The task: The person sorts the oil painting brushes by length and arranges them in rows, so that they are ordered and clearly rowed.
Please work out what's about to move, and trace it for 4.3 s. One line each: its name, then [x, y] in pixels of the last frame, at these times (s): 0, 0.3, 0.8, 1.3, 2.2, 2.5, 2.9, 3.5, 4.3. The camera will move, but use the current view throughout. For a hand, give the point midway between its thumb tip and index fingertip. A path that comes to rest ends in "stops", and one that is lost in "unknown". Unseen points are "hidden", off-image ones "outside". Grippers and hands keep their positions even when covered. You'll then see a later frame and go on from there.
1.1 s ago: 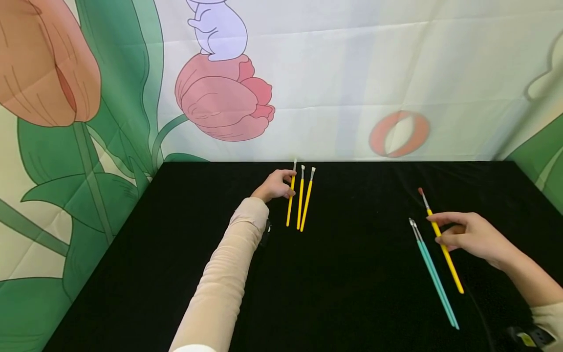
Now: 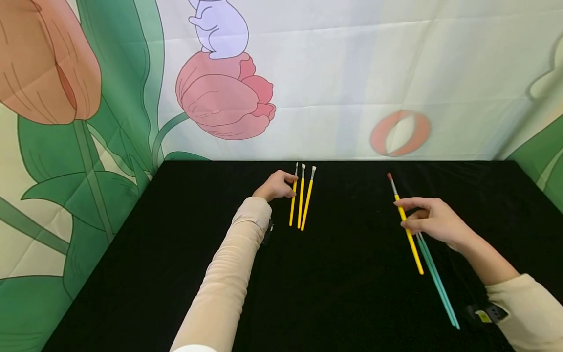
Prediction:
yellow paintbrush with red bristles: [406, 224] [397, 220] [387, 214] [375, 207] [358, 196] [355, 194] [347, 192] [337, 191] [329, 193]
right hand: [390, 210] [383, 207] [374, 203] [364, 196] [349, 185] [346, 184] [339, 182] [330, 182] [323, 185]

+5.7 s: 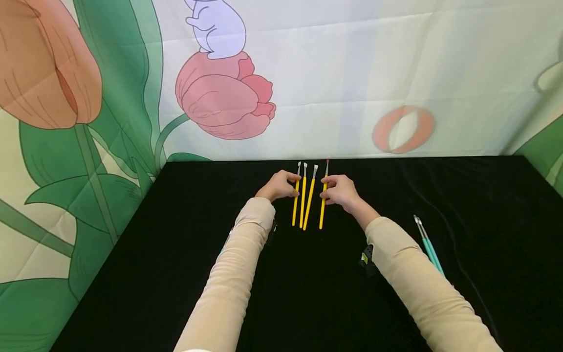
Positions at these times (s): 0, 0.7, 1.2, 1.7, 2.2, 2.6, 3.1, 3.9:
left hand: [299, 185] [298, 182] [295, 182] [292, 187] [290, 193] [288, 199] [281, 212] [259, 219]
right hand: [318, 187] [321, 186] [329, 187] [339, 191] [351, 196] [360, 202] [369, 212] [388, 226]

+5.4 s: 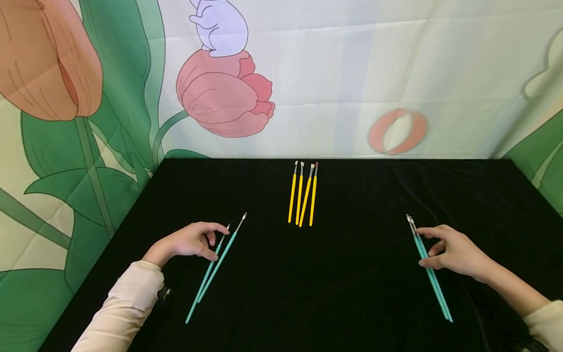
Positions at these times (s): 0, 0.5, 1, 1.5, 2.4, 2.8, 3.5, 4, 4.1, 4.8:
long teal paintbrush: [208, 274] [202, 270] [200, 270] [202, 264] [225, 261] [232, 262] [248, 263] [260, 264] [261, 264] [276, 270]
left hand: [228, 241] [224, 242] [223, 241] [223, 239] [240, 235] [247, 235] [259, 235] [270, 236] [272, 236] [286, 242]

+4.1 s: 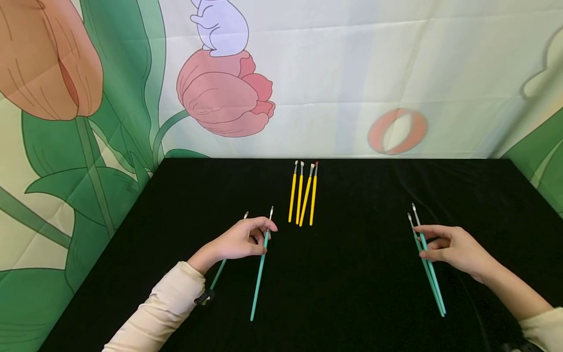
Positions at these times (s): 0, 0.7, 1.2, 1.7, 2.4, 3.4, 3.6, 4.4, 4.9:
long teal paintbrush: [262, 263] [277, 269] [286, 277] [294, 283] [292, 281] stops
long teal paintbrush: [428, 259] [426, 259] [421, 258] [411, 258] [397, 264] [374, 271] [370, 272] [355, 273] [345, 274]
left hand: [272, 235] [286, 242] [294, 248] [300, 254] stops
right hand: [407, 234] [404, 234] [399, 234] [389, 235] [377, 240] [357, 247] [354, 248] [341, 249] [333, 251]

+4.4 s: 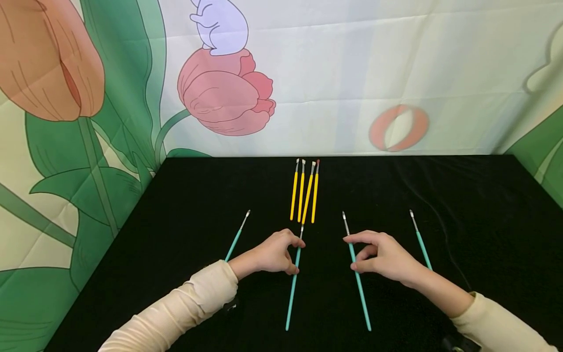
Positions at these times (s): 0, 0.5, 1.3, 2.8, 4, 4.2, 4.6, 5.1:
long teal paintbrush: [356, 271] [347, 272] [336, 274] [312, 283] stops
left hand: [300, 252] [301, 253] [301, 251] [300, 253] [290, 245] [288, 244] [283, 242] [275, 237]
right hand: [343, 247] [334, 248] [326, 251] [314, 257] [340, 249] [344, 247] [353, 244] [363, 240]

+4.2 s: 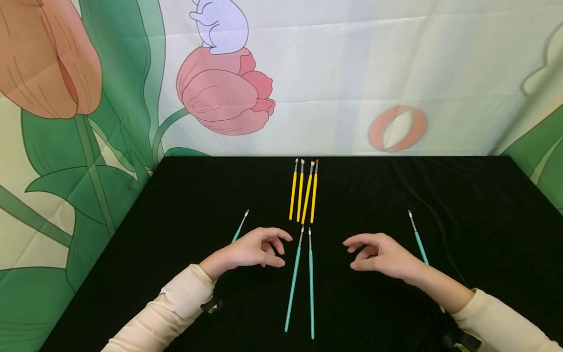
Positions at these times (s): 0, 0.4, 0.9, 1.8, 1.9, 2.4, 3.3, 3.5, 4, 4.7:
long teal paintbrush: [234, 240] [234, 240] [234, 240] [234, 240] [234, 240] [234, 240] [226, 254] [228, 250] [232, 251] [243, 253]
left hand: [287, 244] [282, 242] [274, 237] [257, 224] [255, 222] [245, 223] [241, 228] [241, 226] [244, 225] [255, 225]
right hand: [343, 247] [352, 244] [362, 240] [391, 229] [395, 228] [408, 226] [408, 234] [411, 233] [414, 231] [415, 228]

